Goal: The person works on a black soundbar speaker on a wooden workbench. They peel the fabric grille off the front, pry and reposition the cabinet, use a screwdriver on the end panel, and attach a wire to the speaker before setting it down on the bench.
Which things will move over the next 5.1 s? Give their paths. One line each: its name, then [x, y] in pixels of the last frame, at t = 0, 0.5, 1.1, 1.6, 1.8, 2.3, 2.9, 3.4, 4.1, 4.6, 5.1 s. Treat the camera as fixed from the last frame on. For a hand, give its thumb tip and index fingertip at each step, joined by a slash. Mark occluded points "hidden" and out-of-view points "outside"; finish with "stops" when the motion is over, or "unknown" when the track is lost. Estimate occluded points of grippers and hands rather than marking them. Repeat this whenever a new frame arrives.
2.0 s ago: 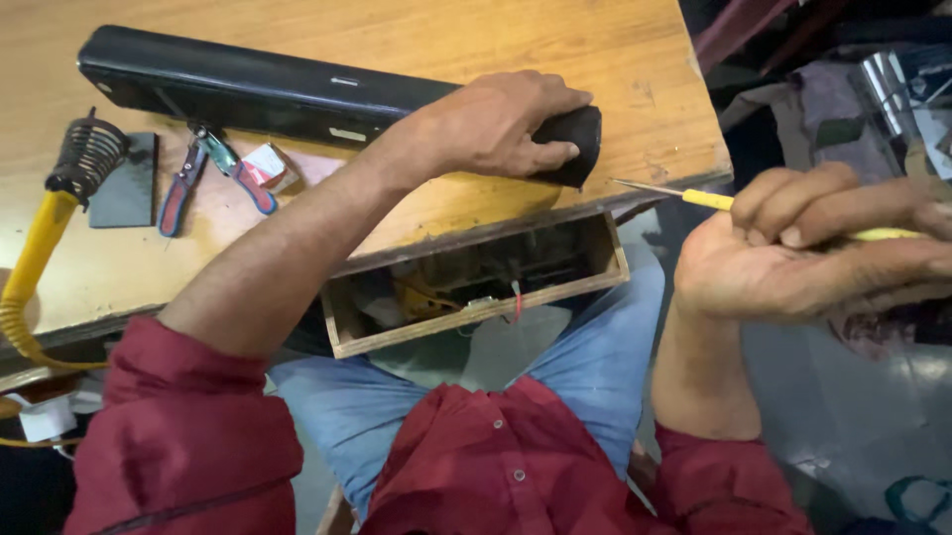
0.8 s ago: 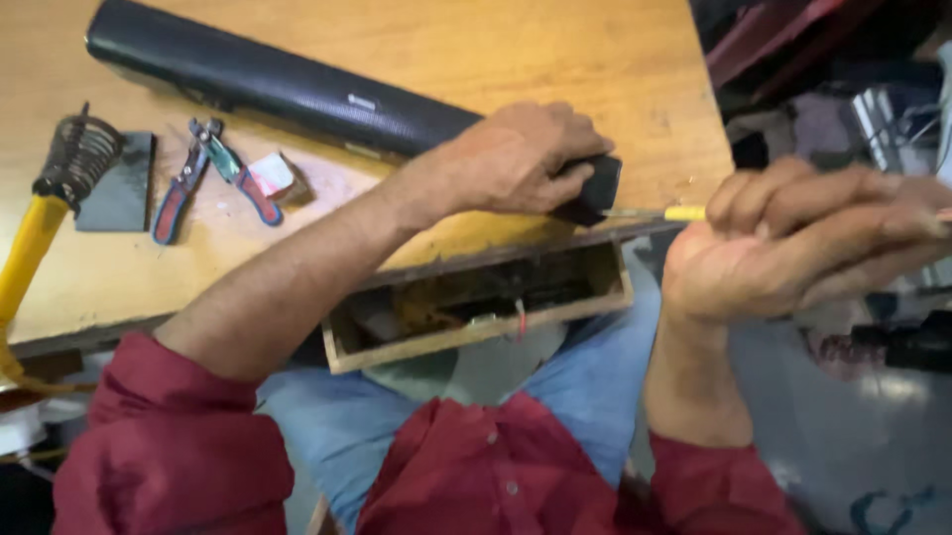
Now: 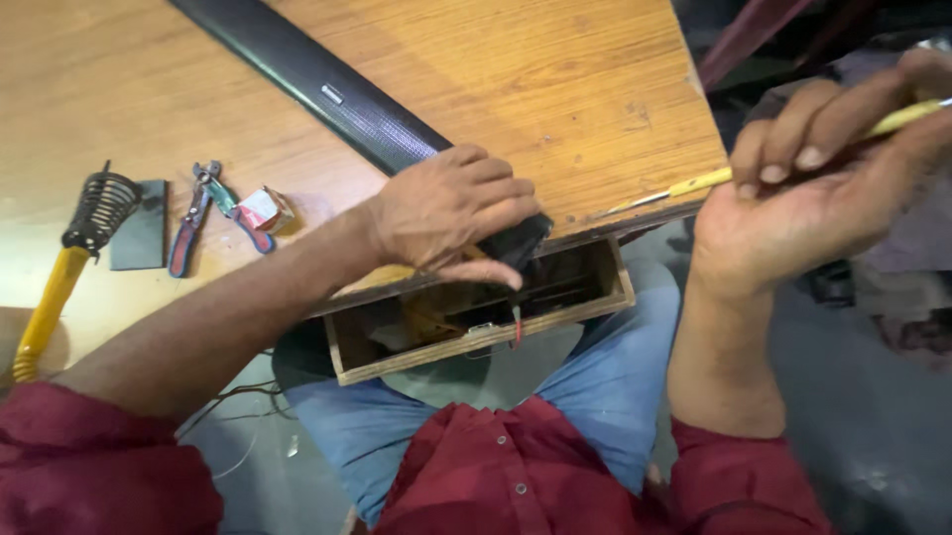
black soundbar speaker: [354, 116] [370, 109] [369, 116] [413, 92] [420, 91] [373, 100] [382, 107] [371, 128] [285, 159] [273, 162] [329, 154]
yellow-handled screwdriver: [796, 150] [740, 120] [703, 111] [706, 95] [708, 76] [646, 107] [658, 143] [606, 116] [494, 123] stops
left hand: [514, 290]/[526, 205] [513, 298]/[527, 200] [517, 287]/[525, 197] [541, 277]/[541, 183] [542, 275]/[536, 191] [491, 244]/[498, 174] [484, 216]/[504, 154] [484, 205]/[491, 188] [455, 158]/[437, 165] [423, 145]/[419, 125] [98, 65]/[80, 56]
right hand: outside/[871, 87] [860, 95]/[789, 67] [831, 76]/[761, 65] [827, 56]/[751, 63] [817, 19]/[738, 36] [751, 54]/[690, 74] [719, 92]/[674, 119] [614, 34]/[600, 63] [651, 81]/[620, 62] [505, 145]/[511, 126] [501, 110]/[508, 91]

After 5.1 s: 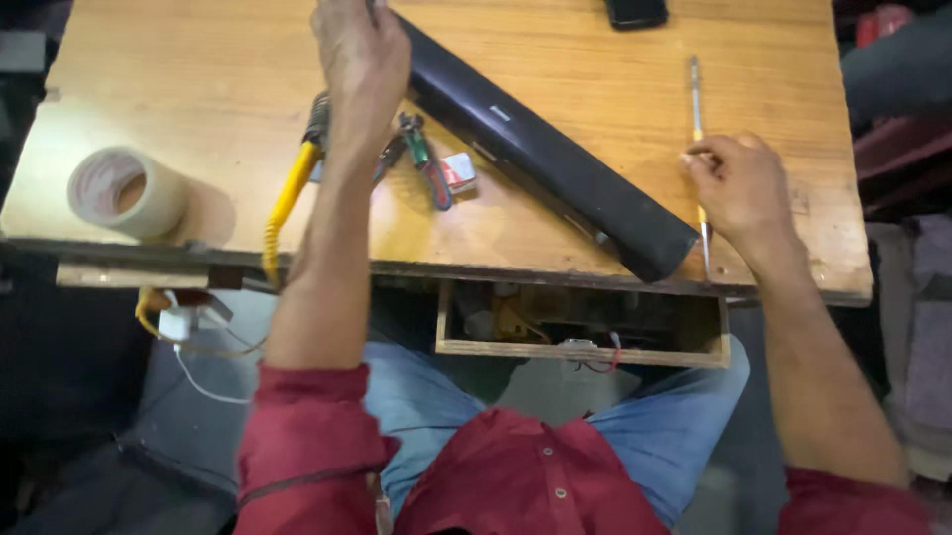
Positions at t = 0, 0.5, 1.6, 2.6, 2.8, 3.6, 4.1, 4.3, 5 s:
black soundbar speaker: [518, 146] [510, 131] [540, 154] [527, 124] [527, 116] [515, 119] [512, 119] [512, 122] [503, 119]
left hand: [380, 7]/outside outside [377, 4]/outside [620, 233]/[637, 197] [630, 224]/[639, 182] [611, 225]/[621, 134] stops
right hand: [684, 159]/[694, 146] [614, 262]/[660, 198] [657, 296]/[725, 233] [657, 246]/[692, 190] [666, 235]/[696, 175] [675, 228]/[689, 198] [688, 221]/[695, 201] [689, 213]/[697, 198] [672, 219]/[679, 200]

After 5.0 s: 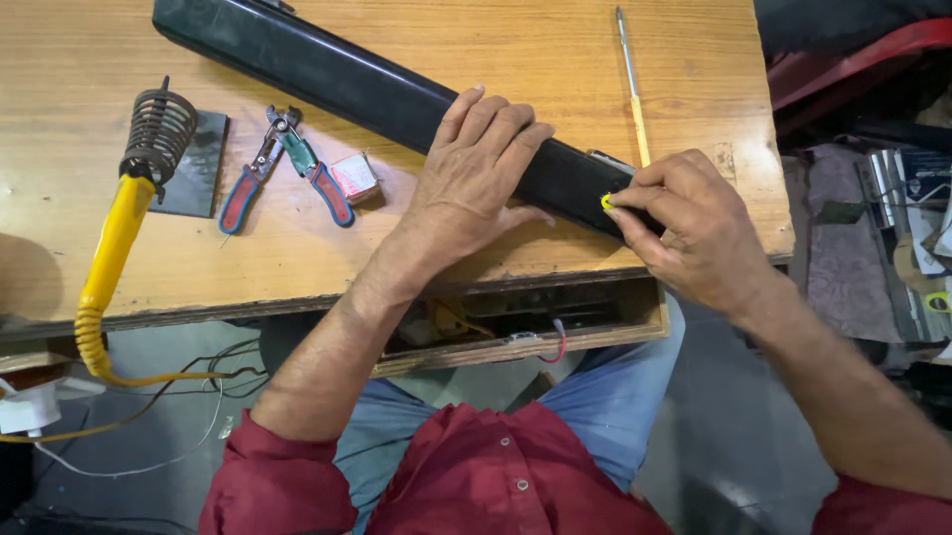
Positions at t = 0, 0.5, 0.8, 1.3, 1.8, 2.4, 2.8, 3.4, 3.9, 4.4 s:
black soundbar speaker: [409, 113] [409, 114] [408, 113] [407, 112] [418, 134] [428, 150] [430, 154] [457, 129] [470, 92] [482, 75]
left hand: [543, 222]/[546, 125] [545, 223]/[549, 126] [544, 221]/[546, 126] [546, 227]/[547, 133] [520, 235]/[543, 157] [486, 252]/[521, 190] [472, 253]/[428, 191] [469, 232]/[433, 175] [475, 226]/[462, 171] [491, 223]/[492, 177]
right hand: [615, 216]/[621, 196] [615, 212]/[618, 199] [614, 210]/[618, 199] [660, 202]/[661, 183] [609, 275]/[657, 210] [591, 299]/[630, 230] [583, 296]/[618, 238] [591, 277]/[622, 207] [645, 188]/[629, 159] [652, 182]/[634, 144]

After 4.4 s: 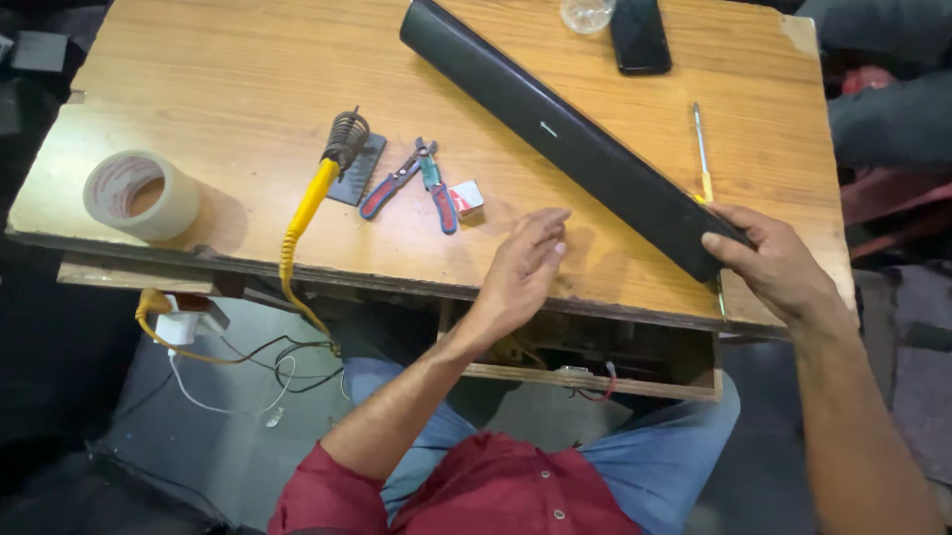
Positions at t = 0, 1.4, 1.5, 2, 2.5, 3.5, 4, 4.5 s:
black soundbar speaker: [573, 141] [518, 162] [513, 164] [531, 160] [531, 160] [531, 160] [531, 160] [516, 134]
white charging cable: [238, 412] [238, 412] [238, 412] [244, 401] [241, 478] [470, 393] [495, 392] [510, 347]
left hand: [561, 250]/[569, 213] [195, 403]/[190, 399] [199, 391]/[188, 381] [266, 396]/[261, 405] [210, 449]/[219, 448] [251, 415]/[270, 421] [520, 277]/[518, 271] [619, 187]/[629, 166]

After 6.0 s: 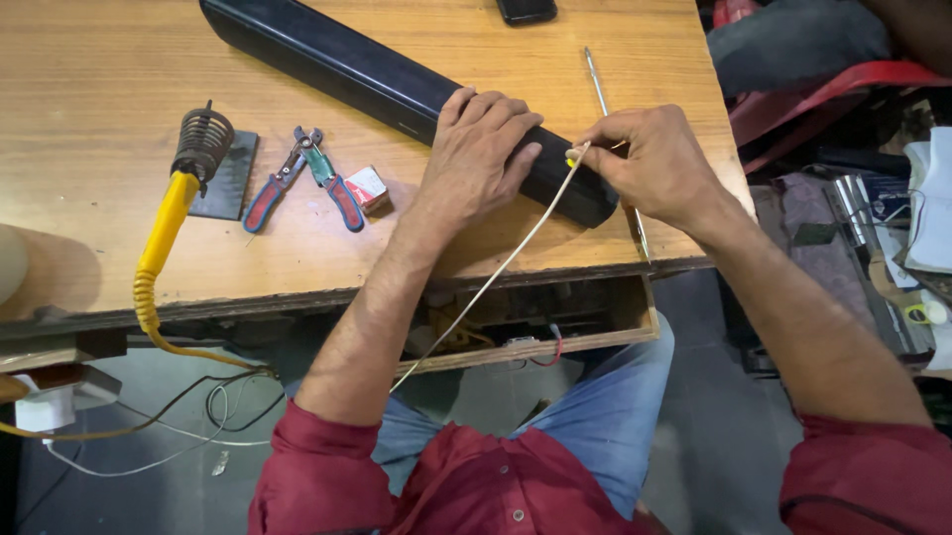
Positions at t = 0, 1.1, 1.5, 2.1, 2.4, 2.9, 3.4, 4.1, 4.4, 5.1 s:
black soundbar speaker: [409, 98] [432, 111] [461, 117] [499, 144] [496, 142] [449, 122] [436, 98] [400, 113] [401, 114] [421, 127]
white charging cable: [454, 322] [442, 360] stops
left hand: [535, 151]/[535, 117] [533, 152]/[537, 125] [538, 156]/[543, 129] [517, 197]/[535, 112] [494, 189]/[523, 111] [452, 164]/[484, 91] [419, 143]/[451, 64] [383, 147]/[407, 72] [382, 145]/[406, 68] [420, 197]/[404, 149]
right hand: [580, 151]/[579, 146] [655, 147]/[654, 122] [587, 233]/[683, 155] [590, 242]/[678, 155] [590, 231]/[665, 140] [573, 204]/[633, 110] [557, 184]/[592, 106] [543, 185]/[562, 106] [545, 182]/[562, 105] [565, 174]/[585, 104]

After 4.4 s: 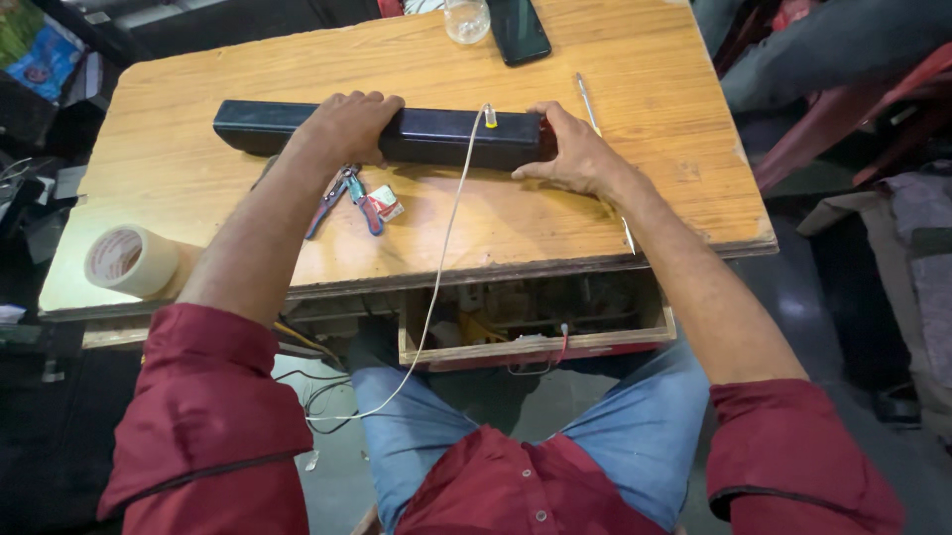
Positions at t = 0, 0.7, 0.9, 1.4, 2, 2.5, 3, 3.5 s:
black soundbar speaker: [378, 134] [379, 138] [368, 137] [368, 137] [368, 137] [370, 132] [359, 149] [359, 152]
red and blue wire cutters: [347, 196] [320, 203] [301, 211] [272, 213] [216, 220] [240, 204] stops
yellow soldering iron with coil guard: [251, 200] [251, 200] [251, 200] [237, 200] [170, 207] stops
flat dark rectangular plate: [287, 200] [287, 200] [287, 200] [271, 200] [206, 210] stops
left hand: [386, 165]/[402, 106] [416, 202]/[399, 165] [395, 197]/[385, 169] [355, 194]/[346, 165] [288, 181]/[281, 161] [383, 153]/[352, 111] [361, 133]/[331, 105] [354, 137]/[327, 112]
right hand: [517, 182]/[530, 117] [544, 176]/[560, 115] [550, 173]/[564, 115] [592, 172]/[593, 140] [585, 160]/[587, 135] [529, 175]/[548, 111] [489, 223]/[513, 169] [498, 230]/[518, 180]

